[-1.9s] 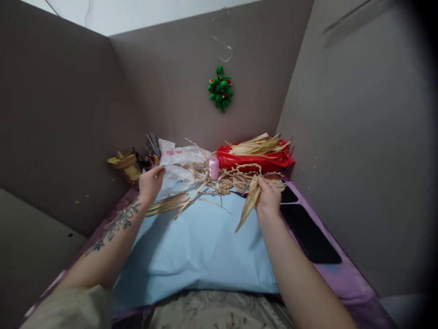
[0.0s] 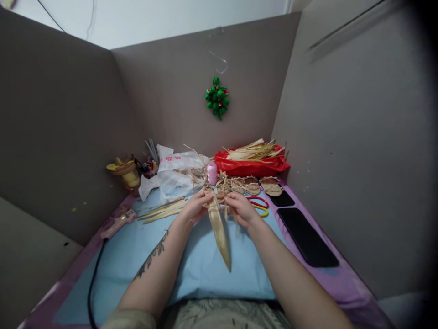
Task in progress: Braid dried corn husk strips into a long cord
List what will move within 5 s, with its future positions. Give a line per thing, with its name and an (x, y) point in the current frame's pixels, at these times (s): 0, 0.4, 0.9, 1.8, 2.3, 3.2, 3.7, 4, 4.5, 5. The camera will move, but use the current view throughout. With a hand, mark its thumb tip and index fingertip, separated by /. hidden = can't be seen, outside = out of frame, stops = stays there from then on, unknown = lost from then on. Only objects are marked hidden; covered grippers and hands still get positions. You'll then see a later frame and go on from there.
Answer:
braided corn husk cord: (222, 181) (221, 181) (221, 182) (243, 171) (236, 169) (235, 171) (243, 169) (236, 172) (224, 177) (222, 179)
dried corn husk leaf: (219, 230) (220, 236) (219, 239) (203, 203) (201, 240) (211, 255) (197, 214) (202, 224) (224, 224) (223, 232)
left hand: (215, 196)/(213, 198) (219, 202)/(216, 197) (219, 205)/(217, 206) (191, 189)/(190, 190) (218, 200)/(221, 198) (236, 215)/(235, 218) (205, 181)/(203, 179) (212, 184)/(208, 188) (215, 196)/(213, 193) (218, 200)/(218, 200)
right hand: (222, 199)/(224, 202) (218, 202)/(221, 206) (218, 206)/(220, 209) (259, 180)/(261, 182) (243, 185)/(245, 187) (236, 188)/(238, 191) (252, 182)/(253, 182) (238, 189)/(238, 190) (223, 199)/(227, 203) (221, 202)/(224, 206)

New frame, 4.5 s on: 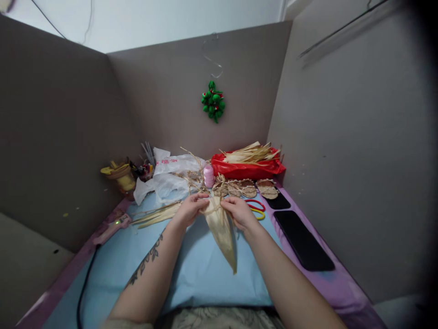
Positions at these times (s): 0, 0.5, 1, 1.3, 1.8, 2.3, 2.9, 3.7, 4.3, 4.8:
braided corn husk cord: (220, 181) (218, 183) (218, 183) (218, 184) (232, 173) (218, 187) (217, 187) (217, 187) (239, 176) (236, 176)
dried corn husk leaf: (220, 228) (220, 236) (220, 238) (220, 240) (198, 209) (203, 224) (209, 246) (212, 247) (175, 202) (139, 197)
corn husk strip: hidden hidden hidden hidden hidden hidden hidden hidden (247, 201) (253, 231)
thin corn husk sliver: hidden hidden hidden hidden (240, 206) (227, 254) (227, 249) stops
left hand: (211, 200)/(209, 196) (215, 204)/(215, 203) (217, 205)/(214, 208) (217, 206)/(213, 209) (186, 189)/(184, 191) unknown
right hand: (220, 203)/(223, 206) (217, 206)/(220, 210) (217, 206)/(216, 211) (218, 207)/(217, 212) (240, 189)/(241, 191) (218, 206)/(220, 207) (211, 209)/(212, 213) (215, 210)/(215, 213) (255, 187)/(257, 186) (248, 190)/(248, 191)

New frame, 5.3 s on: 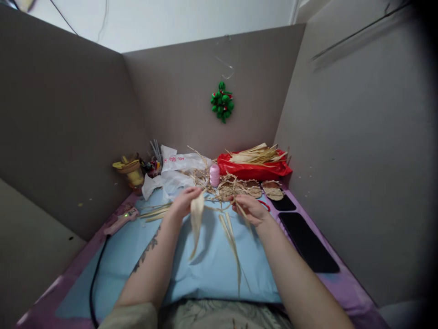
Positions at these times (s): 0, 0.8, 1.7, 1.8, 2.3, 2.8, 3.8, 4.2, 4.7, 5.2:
braided corn husk cord: (230, 181) (224, 183) (250, 177) (244, 174) (228, 182) (225, 183) stops
dried corn husk leaf: (171, 207) (220, 239) (163, 184) (159, 189) (211, 246) stops
corn husk strip: hidden hidden (316, 228) (275, 233) (226, 257) stops
right hand: (232, 202)/(232, 203) (222, 206)/(222, 209) (268, 186)/(269, 186) (253, 193)/(254, 193) (230, 205)/(231, 207) (223, 203)/(225, 208) (222, 205)/(225, 210) (220, 205)/(221, 208) (219, 205)/(217, 199) (220, 204)/(219, 205)

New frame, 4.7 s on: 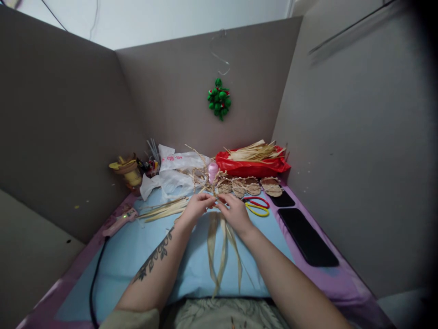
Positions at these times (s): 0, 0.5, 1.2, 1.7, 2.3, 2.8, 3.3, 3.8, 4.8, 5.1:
braided corn husk cord: (219, 181) (221, 180) (229, 179) (230, 178) (230, 176) (213, 189) (212, 190) (221, 183) stops
dried corn husk leaf: (211, 247) (211, 247) (212, 248) (214, 246) (208, 240) (230, 234) (226, 228) (167, 209) (203, 222) (205, 226)
left hand: (216, 198)/(214, 203) (219, 200)/(218, 206) (215, 215)/(209, 218) (216, 214)/(209, 209) (208, 212)/(206, 206) (208, 194)/(204, 197) (200, 193)/(197, 191) (160, 178)/(160, 179) (218, 202)/(211, 203) (217, 202)/(212, 204)
right hand: (218, 203)/(216, 197) (219, 202)/(218, 203) (228, 195)/(229, 199) (228, 195)/(230, 198) (228, 194)/(230, 198) (213, 212)/(217, 214) (214, 214)/(218, 216) (215, 207)/(218, 209) stops

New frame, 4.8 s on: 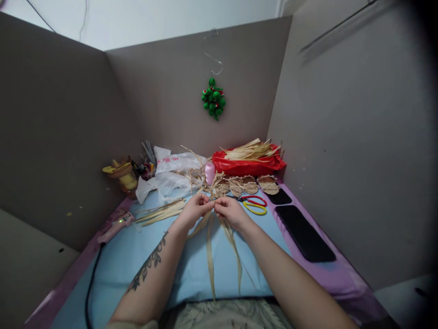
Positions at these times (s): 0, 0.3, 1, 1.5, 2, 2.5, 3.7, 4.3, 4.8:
dried corn husk leaf: (201, 224) (203, 228) (208, 226) (209, 216) (211, 214) (211, 207) (213, 204) stops
left hand: (216, 203)/(208, 204) (215, 203)/(209, 205) (219, 209)/(220, 215) (216, 204)/(219, 202) (219, 202)/(218, 209) stops
right hand: (213, 206)/(215, 209) (213, 206)/(217, 211) (220, 204)/(220, 207) (219, 203)/(222, 207) (220, 202)/(220, 205) (218, 200)/(219, 194) (219, 199)/(217, 197) (220, 199)/(218, 198) (218, 201)/(219, 201)

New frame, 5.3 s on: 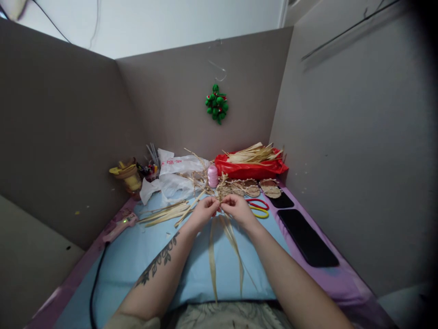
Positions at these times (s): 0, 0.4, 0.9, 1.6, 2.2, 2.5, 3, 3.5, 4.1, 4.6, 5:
braided corn husk cord: (222, 183) (223, 183) (221, 182) (223, 183) (203, 176) (205, 177) (214, 186) (220, 185) stops
dried corn husk leaf: (218, 207) (216, 207) (216, 205) (218, 206) (195, 211) (196, 212) (202, 220) (201, 232) stops
corn husk strip: (213, 264) (213, 264) (213, 264) (213, 264) (213, 261) (192, 248) (205, 234) stops
left hand: (222, 201)/(219, 208) (218, 201)/(217, 206) (218, 197)/(216, 205) (221, 200)/(219, 207) (202, 191)/(202, 198) (204, 193)/(203, 200) (214, 199)/(211, 206) (220, 203)/(217, 210) (218, 202)/(216, 210) (219, 202)/(217, 210) (221, 206)/(218, 213)
right hand: (221, 205)/(222, 205) (219, 206)/(221, 209) (220, 203)/(220, 200) (219, 202)/(220, 205) (215, 220)/(210, 221) (214, 218)/(207, 220) (221, 201)/(224, 196) (239, 196)/(240, 190) (283, 226)/(297, 208) (267, 207)/(271, 199) (225, 207)/(222, 201)

